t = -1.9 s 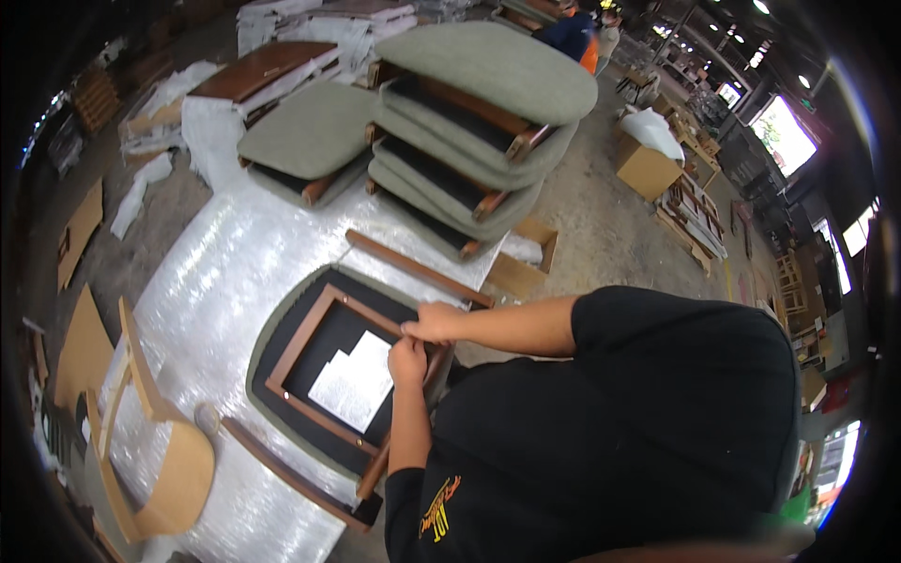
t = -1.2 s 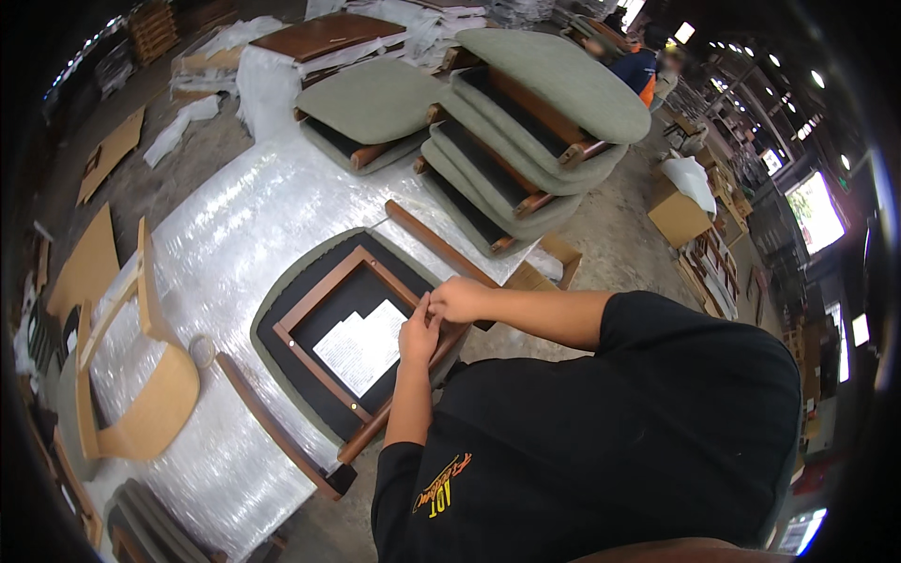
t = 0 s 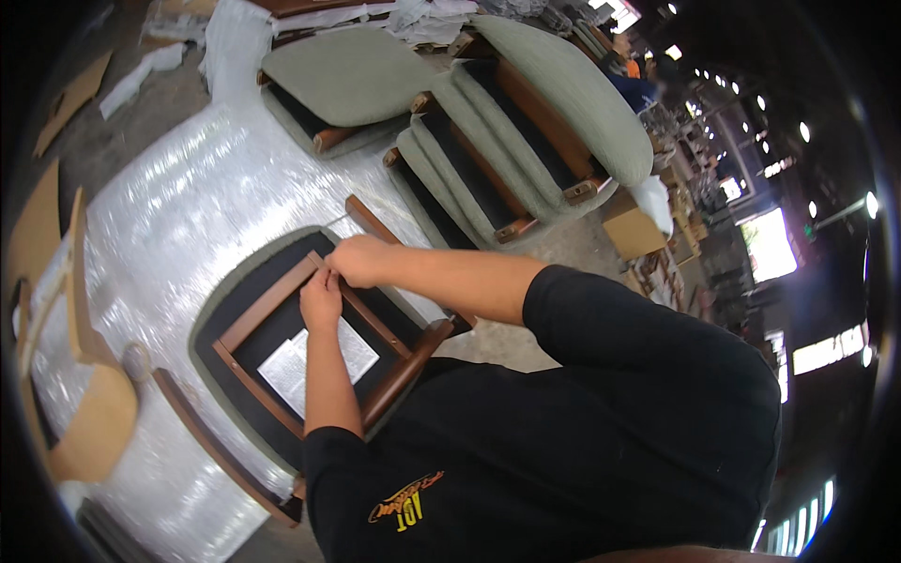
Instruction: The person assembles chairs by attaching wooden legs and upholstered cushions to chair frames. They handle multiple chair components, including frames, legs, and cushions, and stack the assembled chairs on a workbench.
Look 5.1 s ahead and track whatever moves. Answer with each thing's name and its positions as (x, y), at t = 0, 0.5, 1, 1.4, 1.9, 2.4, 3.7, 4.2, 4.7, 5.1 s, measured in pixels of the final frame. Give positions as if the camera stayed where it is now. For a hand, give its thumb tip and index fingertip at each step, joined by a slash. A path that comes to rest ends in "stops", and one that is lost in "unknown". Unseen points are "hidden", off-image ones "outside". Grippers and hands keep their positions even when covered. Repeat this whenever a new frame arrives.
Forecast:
small metal hex key: hidden hidden hidden hidden hidden hidden (281, 355) (233, 355) (222, 356) (241, 375)
left hand: (335, 269)/(331, 264) (339, 266)/(340, 258) (306, 330)/(286, 305) (366, 178)/(356, 160) (419, 118)/(416, 104) (422, 118)/(415, 104) (291, 406)/(259, 407) (279, 396)/(251, 395) (243, 354)/(241, 351) (246, 358)/(240, 354)
right hand: (337, 271)/(346, 271) (339, 257)/(344, 275) (347, 324)/(367, 331) (579, 256)/(562, 255) (608, 198)/(592, 189) (607, 195)/(593, 186) (291, 363)/(289, 353) (241, 355)/(244, 352) (236, 369)/(250, 356) (235, 367)/(240, 365)

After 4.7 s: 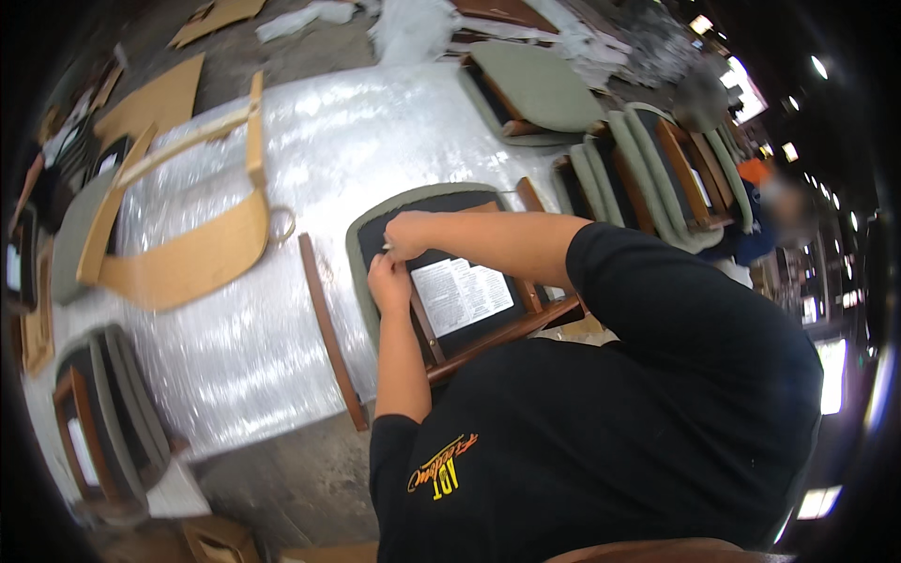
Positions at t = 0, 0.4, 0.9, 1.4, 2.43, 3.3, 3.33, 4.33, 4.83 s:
green cushioned seat with dark wooden frame: (450, 281) (450, 281) (450, 281) (450, 281) (450, 281) (450, 281) (450, 281) (429, 277) (453, 271)
dark wooden L-shaped chair leg: (532, 197) (532, 197) (532, 197) (532, 197) (532, 197) (532, 197) (532, 197) (532, 197) (641, 249)
small metal hex key: (386, 246) (396, 268) (410, 296) (425, 325) hidden (474, 286) (477, 284) (540, 243) (540, 243)
left hand: (398, 257)/(396, 255) (397, 263)/(392, 257) (378, 309)/(371, 300) (402, 346)/(397, 333) (416, 321)/(407, 319) (398, 311)/(390, 302) (397, 298)/(389, 291) (415, 199)/(394, 183) (396, 331)/(380, 327)
right hand: (395, 262)/(411, 258) (390, 262)/(393, 264) (424, 278)/(428, 276) (436, 325)/(442, 323) (413, 323)/(439, 318) (482, 290)/(480, 295) (496, 283)/(493, 291) (543, 298)/(545, 295) (617, 322)/(626, 307)

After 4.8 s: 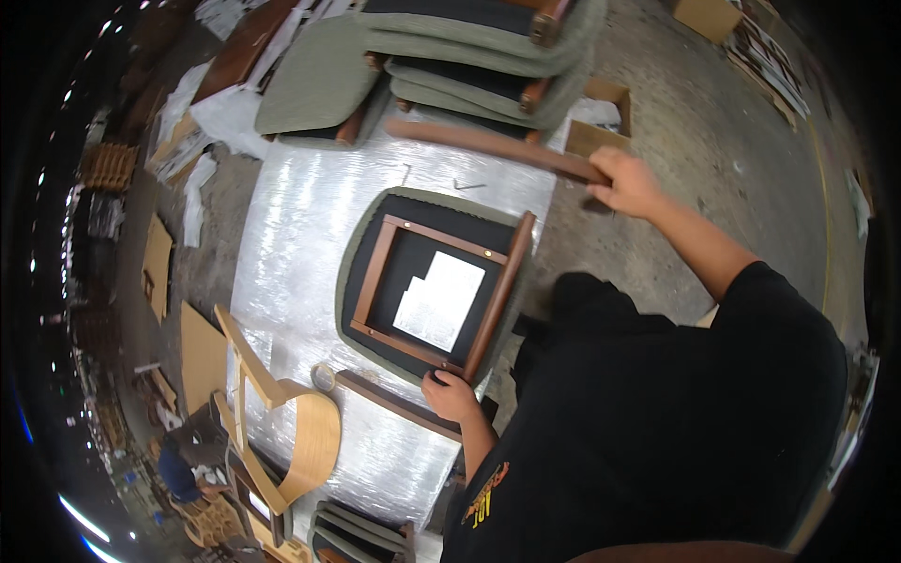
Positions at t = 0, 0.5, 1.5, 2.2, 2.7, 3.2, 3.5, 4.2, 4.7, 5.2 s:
dark wooden L-shaped chair leg: (507, 148) (540, 172) (530, 196) (532, 189) (528, 190) (532, 197) (535, 198) (522, 181) (486, 149) (471, 168)
dark wooden L-shaped chair leg: (397, 404) (392, 400) (402, 408) (426, 450) (414, 405) (422, 408) (438, 431) (407, 497) (398, 405) (376, 408)
left hand: (437, 373)/(429, 375) (424, 405)/(425, 414) (452, 417)/(451, 431) (442, 429)/(424, 432) (446, 403)/(431, 401) (445, 389)/(435, 386) (456, 402)/(449, 400) (413, 489)/(407, 491) (451, 423)/(430, 429) (439, 379)/(436, 383)
right hand: (594, 191)/(589, 166) (529, 197)/(525, 180) (529, 217)/(521, 198) (523, 205)/(518, 187) (517, 217)/(515, 196) (519, 237)/(520, 225) (528, 230)/(518, 199) (535, 181)/(524, 161) (536, 174)/(536, 151) (474, 223)/(477, 202)

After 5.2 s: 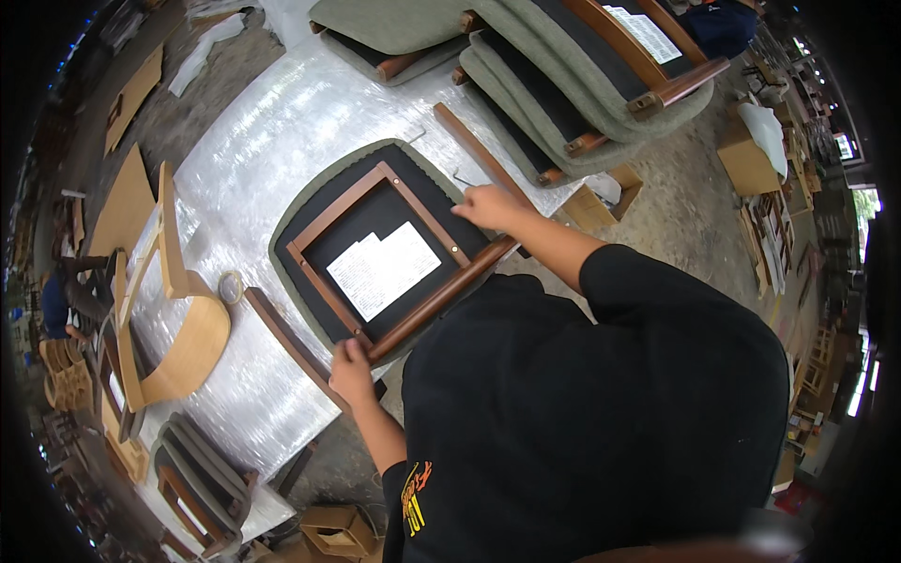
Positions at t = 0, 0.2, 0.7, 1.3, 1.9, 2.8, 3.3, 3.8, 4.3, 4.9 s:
green cushioned seat with dark wooden frame: (380, 256) (374, 258) (376, 253) (339, 298) (385, 306) outside outside (583, 20) (590, 22) (605, 18)
left hand: (346, 345)/(340, 347) (353, 337)/(351, 349) (335, 335)/(325, 341) (297, 360)/(287, 346) (296, 390)/(261, 363) unknown
right hand: (456, 216)/(469, 200) (425, 238)/(439, 222) (436, 321)/(425, 300) (346, 313)/(342, 273) (548, 146)/(540, 128) unknown

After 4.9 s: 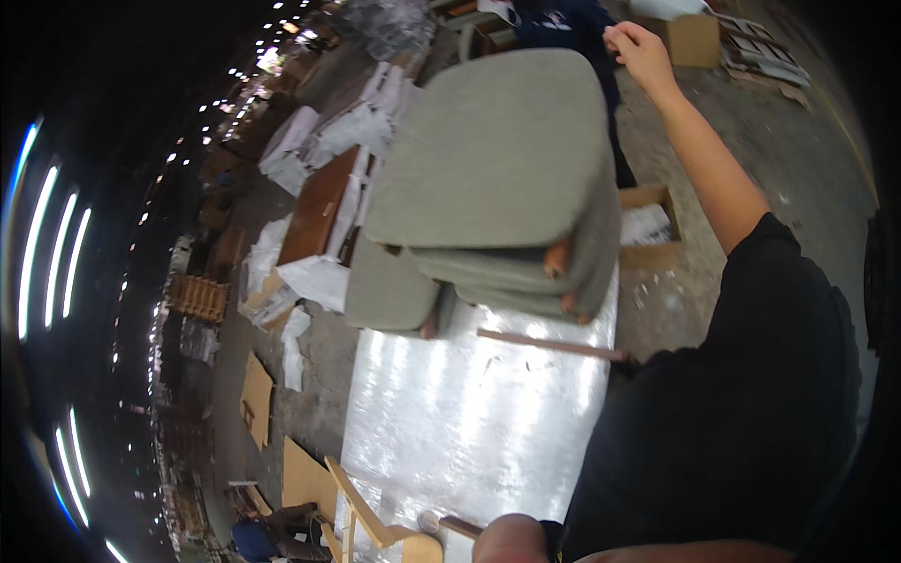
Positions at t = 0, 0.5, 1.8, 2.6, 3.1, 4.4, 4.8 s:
left hand: outside/(299, 554) outside (657, 560)/(673, 537) outside outside outside outside
right hand: (608, 39)/(610, 47) (722, 366)/(727, 368) (540, 517)/(544, 503) outside unknown

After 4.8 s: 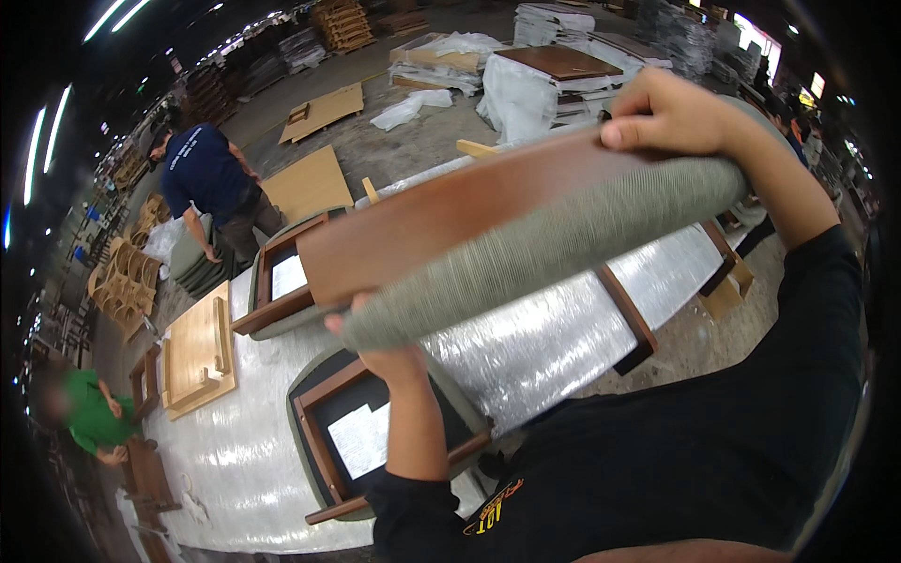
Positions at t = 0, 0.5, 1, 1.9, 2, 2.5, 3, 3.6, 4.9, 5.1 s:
green cushioned seat with dark wooden frame: (528, 232) (442, 133) (430, 147) (436, 148) (436, 148) (433, 149) (432, 150) (432, 148) (433, 152) (439, 148)
left hand: (347, 324)/(363, 287) (329, 158)/(338, 160) (334, 161)/(350, 160) (337, 409)/(335, 412) (345, 455)/(340, 458) (390, 461)/(382, 469) (380, 460)/(373, 472) (381, 461)/(367, 472) (393, 469)/(375, 474) (391, 468)/(368, 472)
right hand: (599, 140)/(636, 136) (451, 71)/(474, 75) (438, 87)/(454, 85) (444, 66)/(460, 68) (444, 58)/(457, 59) (426, 87)/(438, 88) (422, 90)/(435, 90) (420, 89)/(432, 85) (432, 88)/(445, 91) (443, 84)/(453, 84)

